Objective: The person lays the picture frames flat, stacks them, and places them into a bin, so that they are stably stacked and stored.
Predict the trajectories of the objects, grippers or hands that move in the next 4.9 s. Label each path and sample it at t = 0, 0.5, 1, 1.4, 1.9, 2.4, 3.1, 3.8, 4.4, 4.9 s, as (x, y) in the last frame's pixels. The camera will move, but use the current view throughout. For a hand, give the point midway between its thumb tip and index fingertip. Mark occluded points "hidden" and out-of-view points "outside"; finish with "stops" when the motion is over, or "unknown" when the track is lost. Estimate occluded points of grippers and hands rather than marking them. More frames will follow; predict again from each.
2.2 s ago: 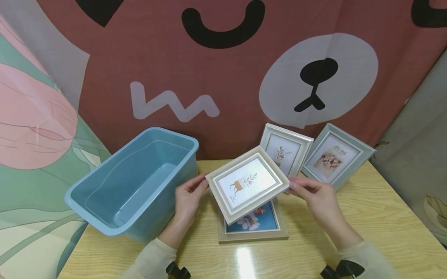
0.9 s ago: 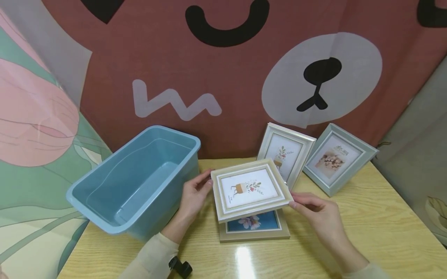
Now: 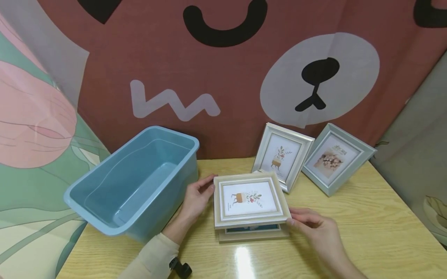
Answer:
beige picture frame with plant print: (249, 200) (250, 204) (251, 207) (251, 210) stops
left hand: (216, 180) (216, 184) (218, 188) (218, 190) (218, 190) (219, 192) (219, 192) (215, 188) (217, 182) (221, 178)
right hand: (291, 221) (291, 226) (291, 229) (290, 231) (290, 233) (289, 233) (290, 233) (300, 210) (307, 192) (312, 179)

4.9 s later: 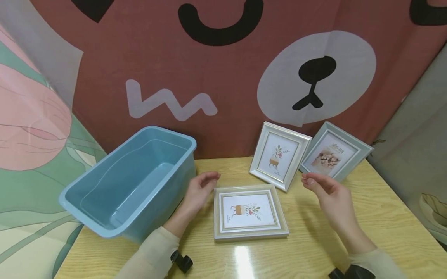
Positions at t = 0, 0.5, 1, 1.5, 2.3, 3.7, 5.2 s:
white picture frame with gold trim and plant print: (279, 156) (279, 156) (279, 156) (279, 156) (279, 156) (286, 148) (278, 151)
left hand: (219, 177) (220, 174) (224, 171) (227, 166) (232, 163) (236, 162) (247, 166)
right hand: (310, 178) (311, 168) (312, 157) (311, 150) (309, 139) (319, 127) (313, 122)

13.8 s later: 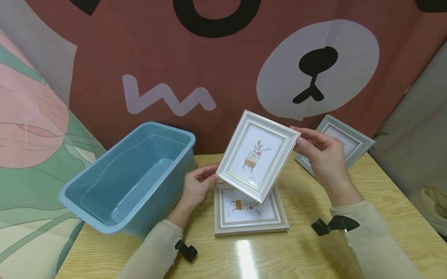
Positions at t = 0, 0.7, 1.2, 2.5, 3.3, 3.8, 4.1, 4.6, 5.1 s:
white picture frame with gold trim and plant print: (258, 156) (257, 157) (257, 161) (254, 165) (252, 166) (251, 168) (252, 170) (251, 173) (252, 176)
left hand: (220, 173) (218, 172) (216, 172) (211, 164) (209, 162) (208, 163) (210, 163) stops
right hand: (298, 134) (299, 139) (300, 144) (299, 160) (297, 168) (296, 172) (297, 176) (296, 183) (296, 189)

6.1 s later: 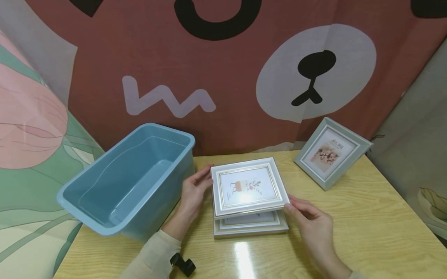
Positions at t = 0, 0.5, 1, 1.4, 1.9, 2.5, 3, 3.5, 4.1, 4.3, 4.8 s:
white picture frame with gold trim and plant print: (249, 187) (248, 191) (248, 196) (248, 199) stops
left hand: (212, 173) (214, 176) (215, 178) (215, 181) (215, 183) (215, 185) (212, 181) (211, 178) (212, 173) (214, 172) (217, 170)
right hand: (290, 204) (289, 210) (288, 215) (288, 219) (288, 221) (288, 222) (297, 208) (305, 197) (316, 185) (321, 182) (329, 174)

